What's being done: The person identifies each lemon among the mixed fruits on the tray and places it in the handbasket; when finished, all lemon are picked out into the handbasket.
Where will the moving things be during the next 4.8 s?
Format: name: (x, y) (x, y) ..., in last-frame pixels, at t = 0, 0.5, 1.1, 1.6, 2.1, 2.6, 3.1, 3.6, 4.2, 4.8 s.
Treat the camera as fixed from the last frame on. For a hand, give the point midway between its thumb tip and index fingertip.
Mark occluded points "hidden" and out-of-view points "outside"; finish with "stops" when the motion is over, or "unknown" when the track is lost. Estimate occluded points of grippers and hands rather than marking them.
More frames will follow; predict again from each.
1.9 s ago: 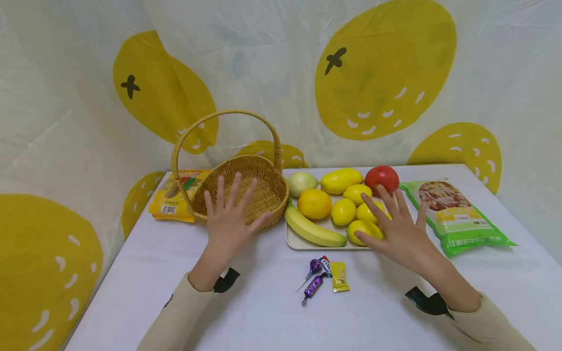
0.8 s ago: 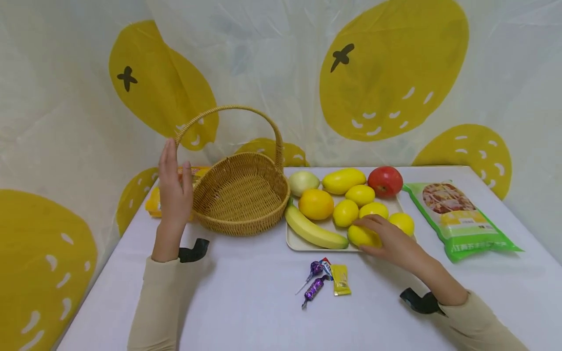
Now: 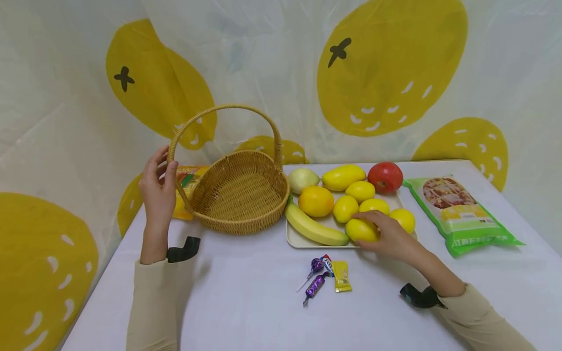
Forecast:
yellow lemon: (362, 230) (360, 225) (322, 207) (268, 202) (249, 200) (246, 208) stops
right hand: (361, 231) (360, 224) (321, 206) (267, 201) (248, 199) (247, 209) (246, 210) (260, 204) (304, 215) (342, 211)

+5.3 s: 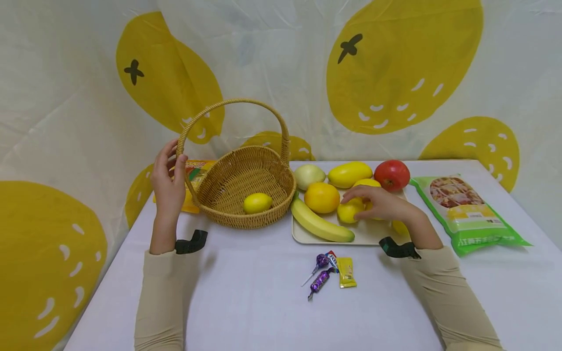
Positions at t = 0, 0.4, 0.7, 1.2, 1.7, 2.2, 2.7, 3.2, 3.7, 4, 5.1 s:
yellow lemon: (350, 210) (348, 214) (348, 214) (348, 205) (315, 188) (274, 185) (263, 193) stops
right hand: (353, 212) (351, 217) (350, 218) (352, 207) (322, 188) (279, 184) (266, 194) (265, 200) (266, 199) (272, 197) (363, 205)

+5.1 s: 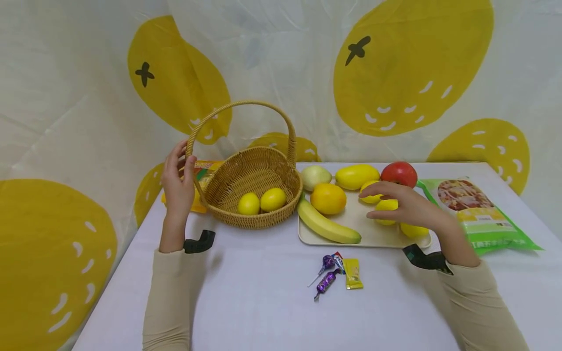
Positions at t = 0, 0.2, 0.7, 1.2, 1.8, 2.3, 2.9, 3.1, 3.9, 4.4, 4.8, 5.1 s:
yellow lemon: (386, 212) (386, 212) (389, 214) (380, 222) (355, 210) (315, 197) (281, 191) (279, 192) (277, 199) stops
right hand: (370, 206) (384, 204) (385, 217) (376, 224) (352, 214) (312, 200) (278, 192) (277, 193) (276, 198) (278, 198) (289, 205) (317, 207)

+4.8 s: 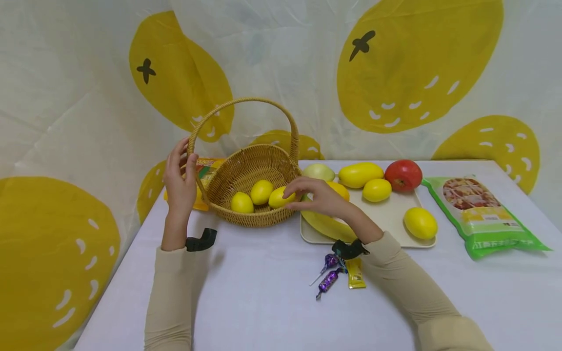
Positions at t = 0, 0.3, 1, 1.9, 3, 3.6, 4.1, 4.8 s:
yellow lemon: (376, 190) (376, 190) (376, 190) (367, 203) (350, 186) (281, 195) (265, 196) (263, 204)
right hand: (292, 204) (320, 205) (369, 188) (363, 205) (347, 187) (276, 195) (261, 200) (265, 204)

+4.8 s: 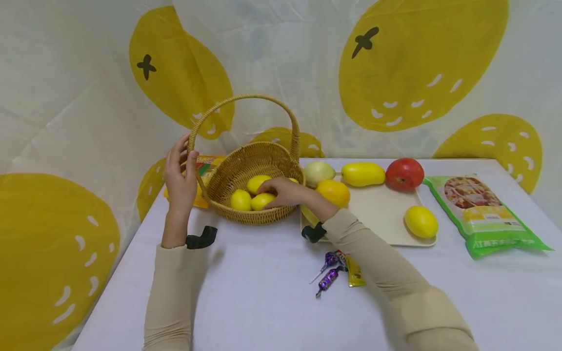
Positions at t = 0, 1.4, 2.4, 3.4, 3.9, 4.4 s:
yellow lemon: (421, 221) (421, 221) (421, 221) (420, 225) (415, 221) (405, 204)
right hand: (265, 202) (279, 207) (383, 225) (418, 230) (412, 222) (404, 206)

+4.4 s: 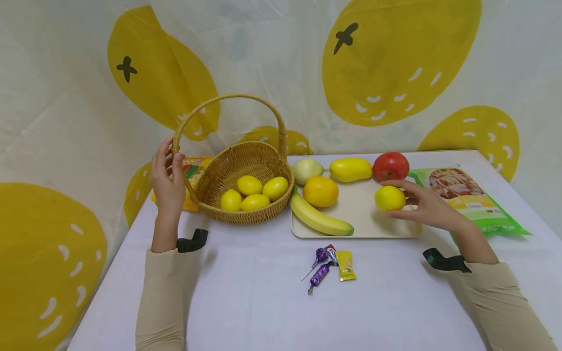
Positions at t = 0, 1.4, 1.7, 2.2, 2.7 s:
yellow lemon: (390, 198) (273, 185) (270, 183) (267, 190) (261, 197)
right hand: (391, 200) (273, 187) (270, 181) (266, 189) (262, 195)

